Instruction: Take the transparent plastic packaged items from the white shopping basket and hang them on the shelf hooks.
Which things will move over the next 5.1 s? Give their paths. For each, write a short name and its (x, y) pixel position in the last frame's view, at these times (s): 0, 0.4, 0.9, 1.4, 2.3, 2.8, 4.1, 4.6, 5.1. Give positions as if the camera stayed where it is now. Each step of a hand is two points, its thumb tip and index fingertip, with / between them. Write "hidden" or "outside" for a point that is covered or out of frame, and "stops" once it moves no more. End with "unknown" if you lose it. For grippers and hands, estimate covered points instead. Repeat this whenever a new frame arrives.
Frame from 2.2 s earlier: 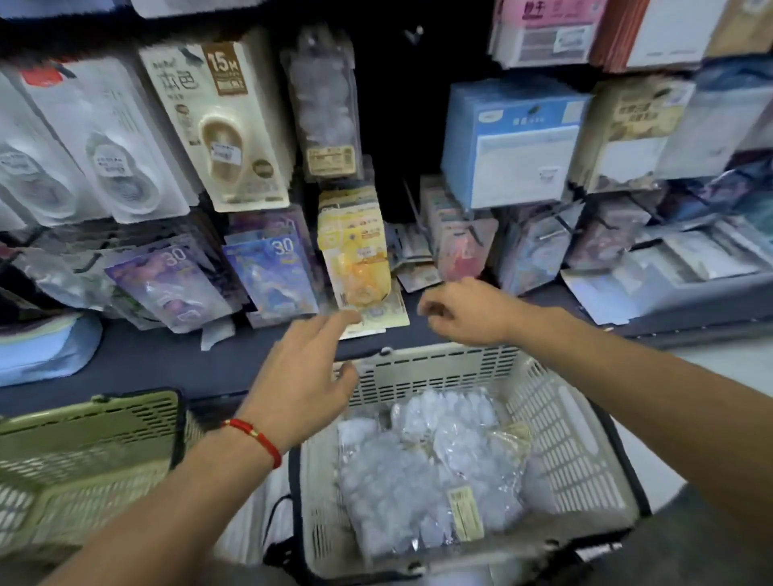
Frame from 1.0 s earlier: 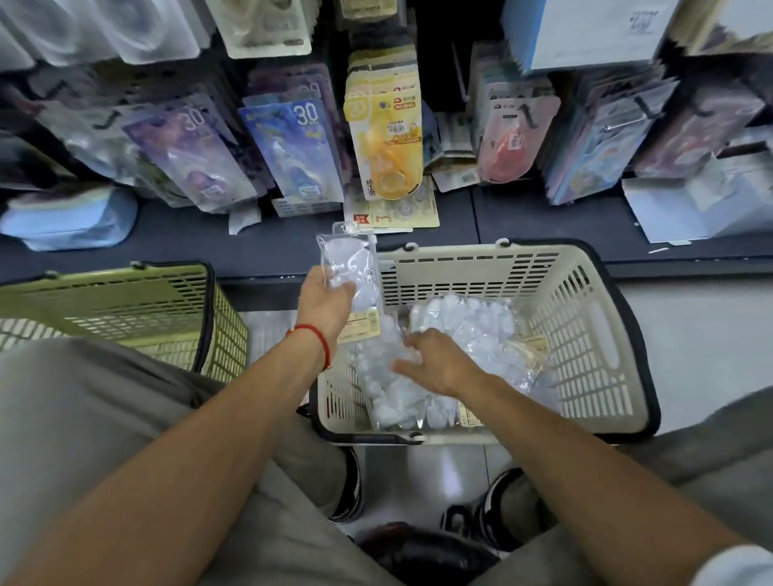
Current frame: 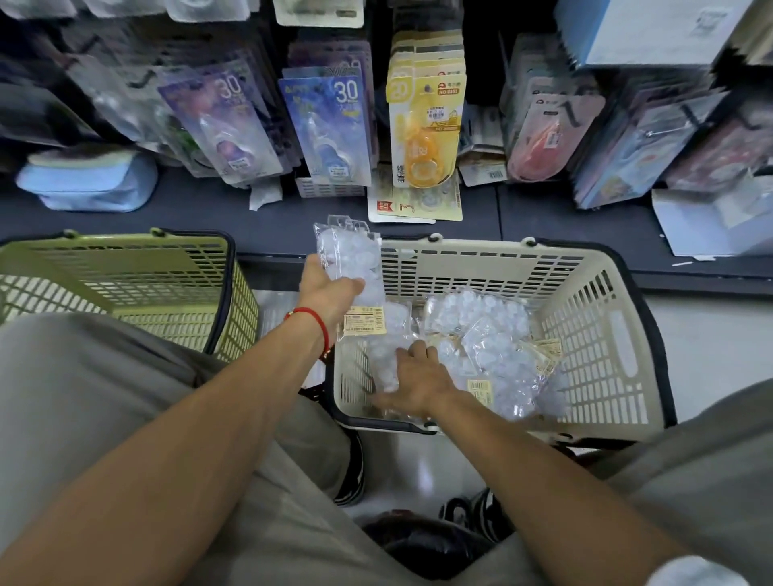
clear correction tape pack with yellow label: (354, 280) (358, 289) hidden hidden hidden hidden outside outside outside
clear correction tape pack with yellow label: hidden (456, 328) (392, 317) (392, 280) outside outside outside outside outside
clear correction tape pack with yellow label: hidden hidden hidden (489, 287) outside outside hidden hidden hidden
left hand: (360, 283)/(340, 261) (361, 287)/(344, 271) (404, 312)/(373, 288) (406, 267)/(375, 249) outside outside outside outside outside
right hand: (366, 396)/(399, 352) (468, 321)/(463, 324) (435, 360)/(445, 366) (496, 283)/(483, 282) outside outside outside outside outside

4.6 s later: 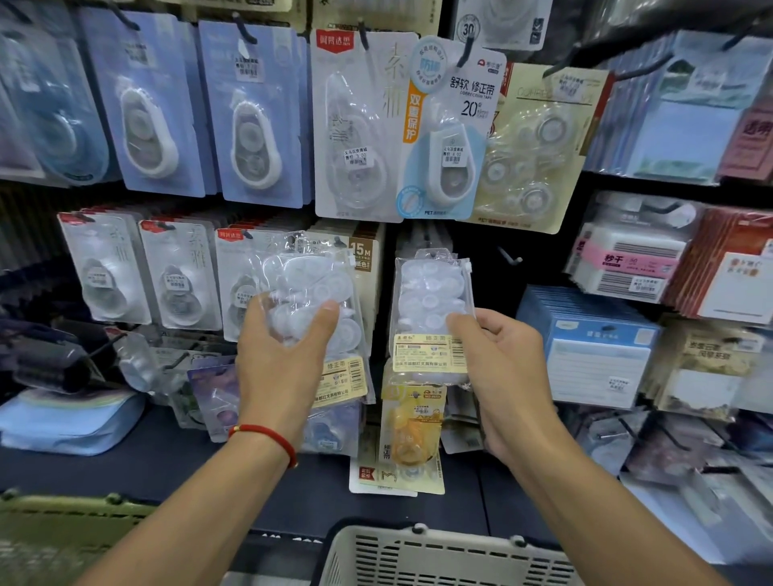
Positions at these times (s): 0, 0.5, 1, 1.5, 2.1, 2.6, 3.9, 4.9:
clear correction tape pack with yellow label: hidden hidden (343, 329) (404, 355) (426, 317) (433, 323) (425, 307) (425, 307)
clear correction tape pack with yellow label: (316, 326) (379, 354) (431, 323) (431, 268) hidden hidden hidden hidden
clear correction tape pack with yellow label: (430, 318) (429, 269) hidden hidden hidden hidden hidden hidden
left hand: (330, 297)/(272, 278) (396, 328)/(370, 320) (347, 323)/(351, 307) (405, 346)/(398, 332) (402, 337)/(387, 305) (401, 347)/(388, 312) outside outside
right hand: (451, 319)/(435, 324) (402, 342)/(402, 367) (458, 309)/(449, 344) (417, 334)/(415, 351) (451, 326)/(440, 298) (459, 326)/(454, 295) outside outside

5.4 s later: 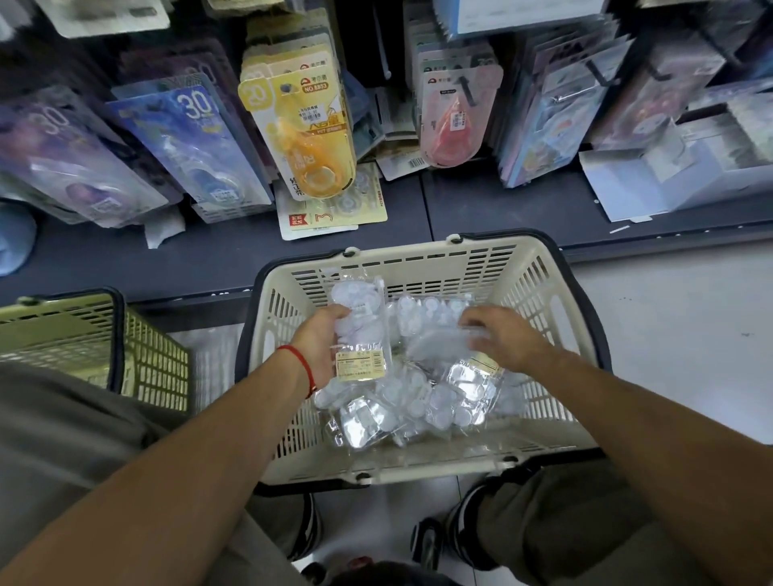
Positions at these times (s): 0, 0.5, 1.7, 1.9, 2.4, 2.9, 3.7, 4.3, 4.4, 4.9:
clear correction tape pack with yellow label: (360, 329) (367, 338) hidden hidden hidden hidden outside outside outside outside
clear correction tape pack with yellow label: (449, 348) (422, 334) (324, 242) (264, 191) outside outside outside outside hidden hidden
clear correction tape pack with yellow label: hidden hidden (390, 183) (334, 184) outside outside hidden hidden hidden hidden
left hand: (354, 313)/(356, 320) (374, 345)/(376, 324) (306, 231)/(326, 213) (289, 186)/(290, 178) outside outside outside outside outside outside
right hand: (467, 346)/(466, 336) (454, 338)/(442, 307) (400, 229)/(418, 220) (337, 227)/(366, 231) outside outside outside outside outside outside

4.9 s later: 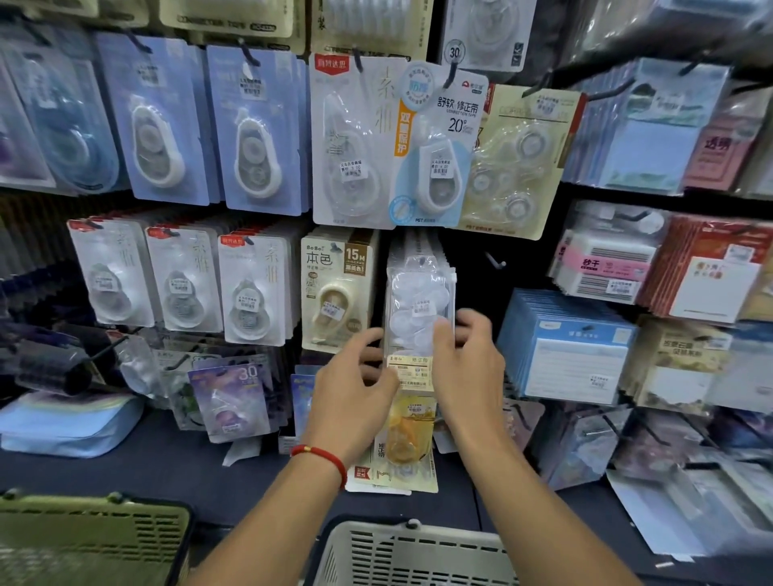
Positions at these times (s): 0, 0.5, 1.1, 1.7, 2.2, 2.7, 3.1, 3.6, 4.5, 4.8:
clear correction tape pack with yellow label: (418, 324) (404, 331) stops
clear correction tape pack with yellow label: hidden hidden hidden hidden hidden hidden hidden hidden (466, 467) (447, 374)
clear correction tape pack with yellow label: hidden hidden hidden outside outside outside outside outside (523, 468) (534, 361)
left hand: (387, 364)/(380, 323) (402, 423)/(409, 387) outside outside outside (394, 571)/(359, 555) outside outside (514, 469)/(468, 429) (486, 383)/(422, 330)
right hand: (442, 320)/(443, 321) (480, 448)/(466, 433) outside (482, 579)/(483, 583) outside outside (479, 574)/(486, 574) outside (541, 461)/(532, 472) (545, 360)/(541, 372)

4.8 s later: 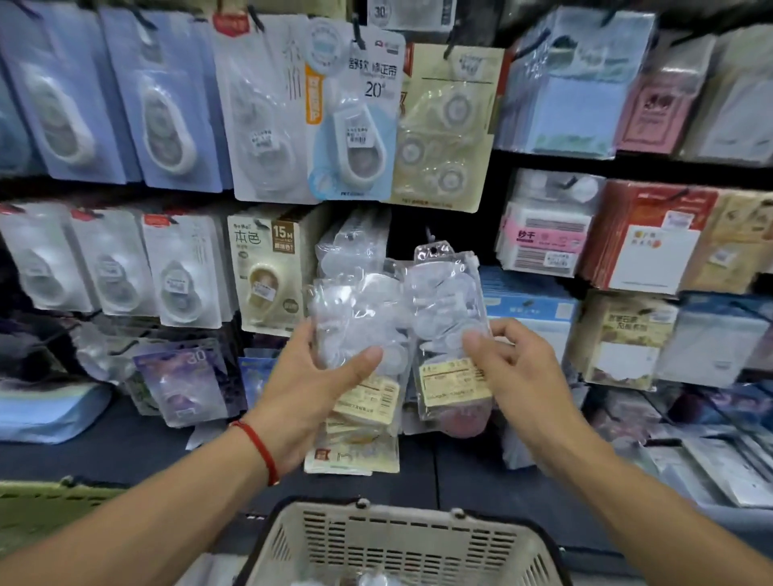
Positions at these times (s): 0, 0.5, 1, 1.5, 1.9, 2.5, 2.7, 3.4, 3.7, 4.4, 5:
clear correction tape pack with yellow label: hidden hidden hidden hidden hidden (334, 331) (332, 330) (420, 308) (428, 304) (418, 328) (418, 328)
clear correction tape pack with yellow label: hidden hidden hidden (346, 341) (331, 330) (428, 304) (428, 303) hidden hidden hidden hidden
clear correction tape pack with yellow label: (368, 348) (327, 308) (361, 327) (430, 309) (425, 307) hidden hidden hidden hidden hidden hidden
clear correction tape pack with yellow label: (447, 332) (429, 304) (423, 259) hidden hidden hidden hidden hidden hidden hidden hidden
left hand: (389, 354)/(346, 304) (339, 309)/(293, 273) (368, 337)/(334, 297) (350, 317)/(340, 297) (346, 310)/(320, 279) (335, 333)/(329, 290) (337, 331)/(328, 283) (381, 359)/(375, 300) (387, 363)/(387, 306) (349, 391)/(362, 327) outside
right hand: (464, 331)/(463, 344) (444, 294)/(446, 309) (410, 329)/(413, 329) (451, 294)/(443, 309) (454, 303)/(458, 287) (447, 301)/(439, 309) (447, 298)/(439, 305) (433, 313)/(428, 336) (448, 299)/(432, 325) (438, 420)/(434, 422) outside

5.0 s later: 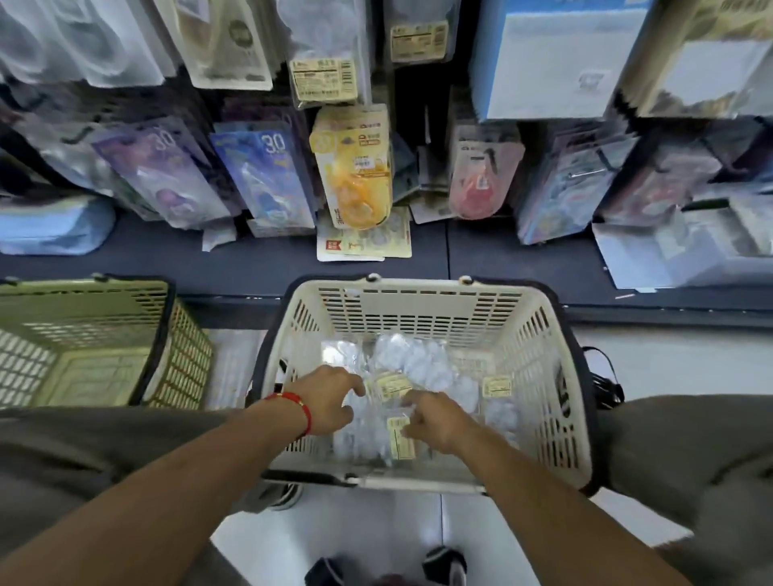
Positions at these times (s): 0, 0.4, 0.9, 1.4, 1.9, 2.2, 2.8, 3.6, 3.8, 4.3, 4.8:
clear correction tape pack with yellow label: (377, 437) (413, 344) (352, 376) (363, 371) hidden hidden hidden hidden hidden hidden hidden
clear correction tape pack with yellow label: (500, 408) (500, 408) (500, 408) (416, 327) (339, 370) (339, 371) (349, 377) hidden hidden hidden hidden
clear correction tape pack with yellow label: hidden hidden hidden hidden (414, 367) (444, 368) (410, 383) (329, 368) (333, 365) (351, 329) (350, 184)
clear correction tape pack with yellow label: hidden (400, 426) (400, 426) (400, 426) (400, 426) (400, 426) (400, 426) (400, 426) (395, 425) (432, 286) (441, 187)
left hand: (346, 407)/(361, 389) (395, 348)/(361, 335) (346, 367)/(346, 363) (350, 324)/(361, 347) (345, 369)/(332, 344) (345, 365)/(327, 342) (356, 350)/(348, 346) (328, 356)/(334, 361) (332, 352)/(333, 355) (347, 313)/(354, 320) (387, 188)/(340, 161)
right hand: (402, 431)/(402, 406) (443, 381)/(432, 370) (501, 412)/(487, 375) (449, 345)/(447, 320) (437, 389)/(422, 350) (469, 358)/(459, 369) (423, 361)/(399, 352) (404, 429)/(417, 386) (395, 422)/(415, 398) (434, 295)/(462, 279) (456, 192)/(485, 122)

